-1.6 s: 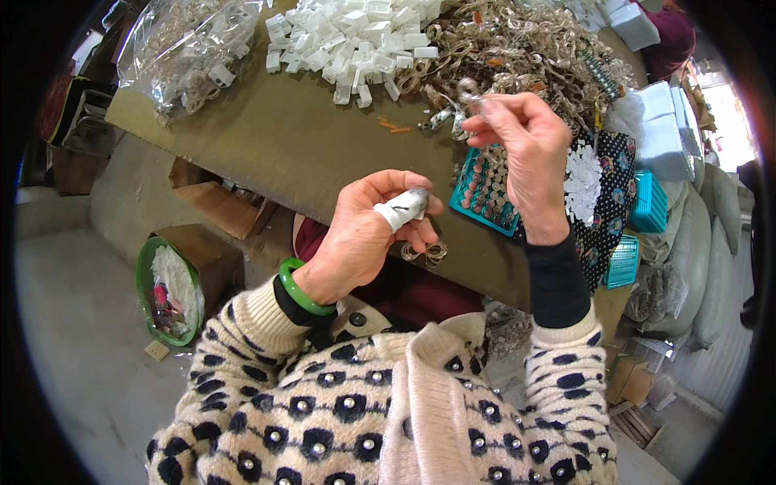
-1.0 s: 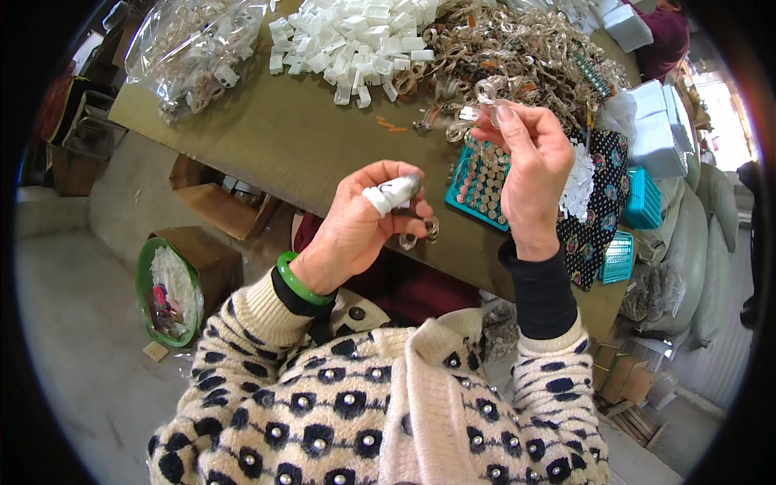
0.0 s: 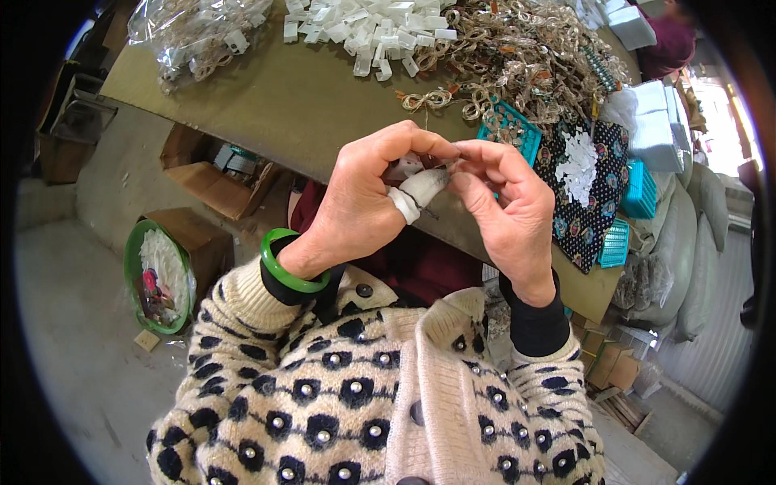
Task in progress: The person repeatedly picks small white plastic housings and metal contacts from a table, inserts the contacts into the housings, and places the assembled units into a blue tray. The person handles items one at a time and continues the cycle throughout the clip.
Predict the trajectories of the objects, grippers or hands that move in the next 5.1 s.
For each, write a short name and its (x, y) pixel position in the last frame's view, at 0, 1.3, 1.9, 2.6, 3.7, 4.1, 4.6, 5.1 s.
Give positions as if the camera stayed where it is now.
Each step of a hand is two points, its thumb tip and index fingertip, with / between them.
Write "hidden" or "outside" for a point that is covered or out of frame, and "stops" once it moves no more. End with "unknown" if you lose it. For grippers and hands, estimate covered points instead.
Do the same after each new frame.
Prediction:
coiled wire with small circuit board: (461, 169) (485, 211) (498, 214) (494, 219) (481, 221) (457, 231) (428, 173) (418, 173)
assembled white housing with coiled wire: (407, 165) (422, 190) (422, 200) (422, 213) hidden hidden hidden hidden
left hand: (442, 183)/(452, 150) (452, 184)/(450, 187) (455, 184)/(455, 191) (428, 179)/(450, 184) (434, 202)/(433, 211) (394, 128)/(391, 123) (354, 79)/(345, 68) (347, 102)/(357, 74)
right hand: (457, 179)/(461, 150) (454, 201)/(460, 175) (469, 201)/(472, 174) (461, 211)/(464, 178) (465, 218)/(472, 207) (445, 191)/(446, 185) (434, 124)/(427, 117) (424, 119)/(417, 113)

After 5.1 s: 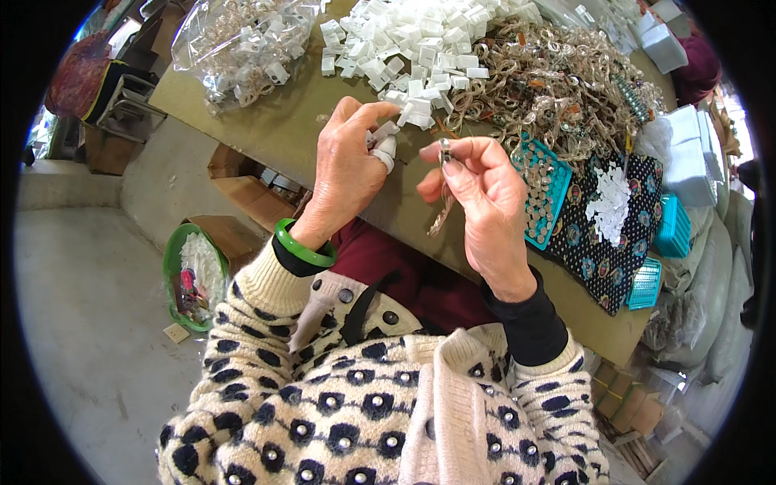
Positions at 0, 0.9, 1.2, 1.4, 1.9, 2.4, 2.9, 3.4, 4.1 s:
coiled wire with small circuit board: (443, 211) (500, 261) (512, 276) (508, 281) (492, 271) (477, 262) (476, 263) (478, 269) (480, 278)
white hinged plastic housing: (386, 131) (469, 177) (482, 187) (484, 190) (474, 188) (463, 194) (460, 187) (493, 234) (487, 223)
assembled white housing with coiled wire: hidden hidden (447, 199) (447, 200) (442, 203) (436, 234) (445, 239) (452, 244) hidden
left hand: (383, 137)/(391, 111) (440, 193)/(464, 164) (456, 203)/(473, 175) (465, 216)/(473, 184) (471, 219)/(464, 191) (448, 199)/(461, 198) (455, 200)/(463, 170) (482, 248)/(489, 234) (488, 237)/(485, 229)
right hand: (450, 159)/(444, 153) (494, 203)/(496, 193) (511, 215)/(513, 210) (504, 218)/(503, 213) (491, 228)/(493, 217) (487, 221)/(491, 217) (478, 225)/(487, 212) (484, 244)/(488, 228) (551, 197)/(553, 194)

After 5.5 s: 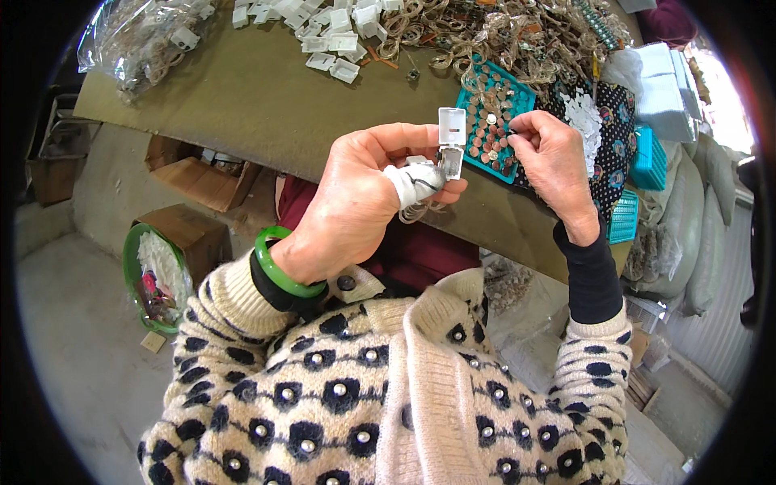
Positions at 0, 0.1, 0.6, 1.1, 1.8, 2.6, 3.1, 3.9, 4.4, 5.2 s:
coiled wire with small circuit board: (416, 211) (414, 211) (423, 226) (433, 230) (447, 253) (451, 229) (440, 236) (422, 230) (419, 231) (441, 237)
white hinged plastic housing: (451, 143) (447, 141) (465, 154) (474, 159) (441, 176) (469, 151) (470, 157) (460, 156) (454, 155) (453, 163)
assembled white housing with coiled wire: (416, 162) (416, 160) (431, 173) (437, 177) (419, 205) (428, 195) hidden hidden hidden hidden
small button battery: (509, 131) (512, 128) (466, 167) (477, 172) (473, 168) (470, 164) hidden hidden (447, 167) hidden
small button battery: hidden hidden hidden hidden (514, 147) (491, 168) (477, 173) (458, 173) (445, 179) hidden
left hand: (442, 164)/(452, 137) (440, 162)/(448, 135) (458, 179)/(459, 153) (462, 181)/(465, 154) (433, 162)/(447, 168) (444, 160)/(462, 147) (447, 170)/(458, 155) (438, 171)/(442, 157) (424, 158)/(435, 148) (422, 159)/(425, 151)
right hand: (515, 134)/(515, 125) (515, 136)/(515, 125) (470, 174)/(482, 164) (486, 179)/(497, 171) (517, 156)/(518, 140) (496, 171)/(500, 161) (481, 171)/(492, 164) (463, 162)/(461, 123) (473, 146)/(473, 125) (454, 176)/(458, 145)

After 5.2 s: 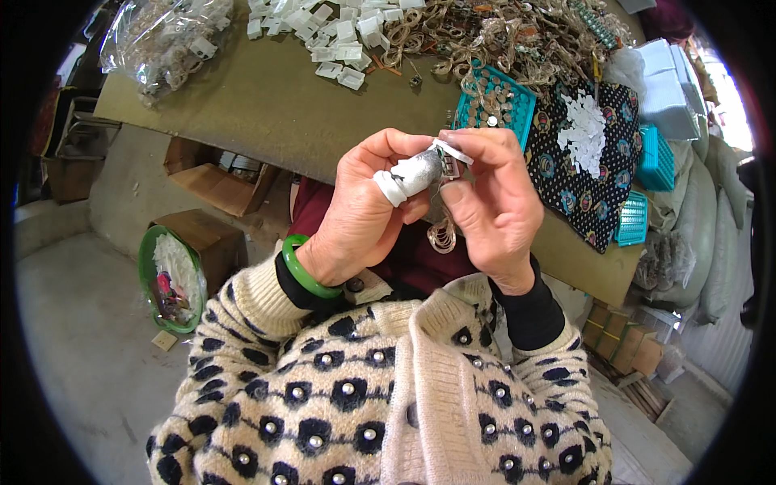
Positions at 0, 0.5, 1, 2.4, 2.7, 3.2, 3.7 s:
coiled wire with small circuit board: (441, 232) (429, 233) (442, 195) hidden hidden hidden (436, 220)
white hinged plastic housing: (451, 160) (446, 173) (442, 169) (452, 187) (459, 191) (452, 188) (424, 167)
small white plastic tab: hidden hidden (583, 163) (462, 181) (466, 187) (457, 184) hidden
left hand: (421, 157)/(425, 150) (431, 162)/(429, 168) (429, 171)/(440, 151) (436, 173)/(452, 160) (442, 178)/(455, 168) (437, 170)/(451, 165) (415, 147)/(431, 143)
right hand: (453, 173)/(455, 142) (436, 181)/(451, 151) (584, 168)/(588, 160) (465, 185)/(474, 182) (472, 192)/(477, 187) (470, 185)/(471, 180) (468, 105)/(460, 93)

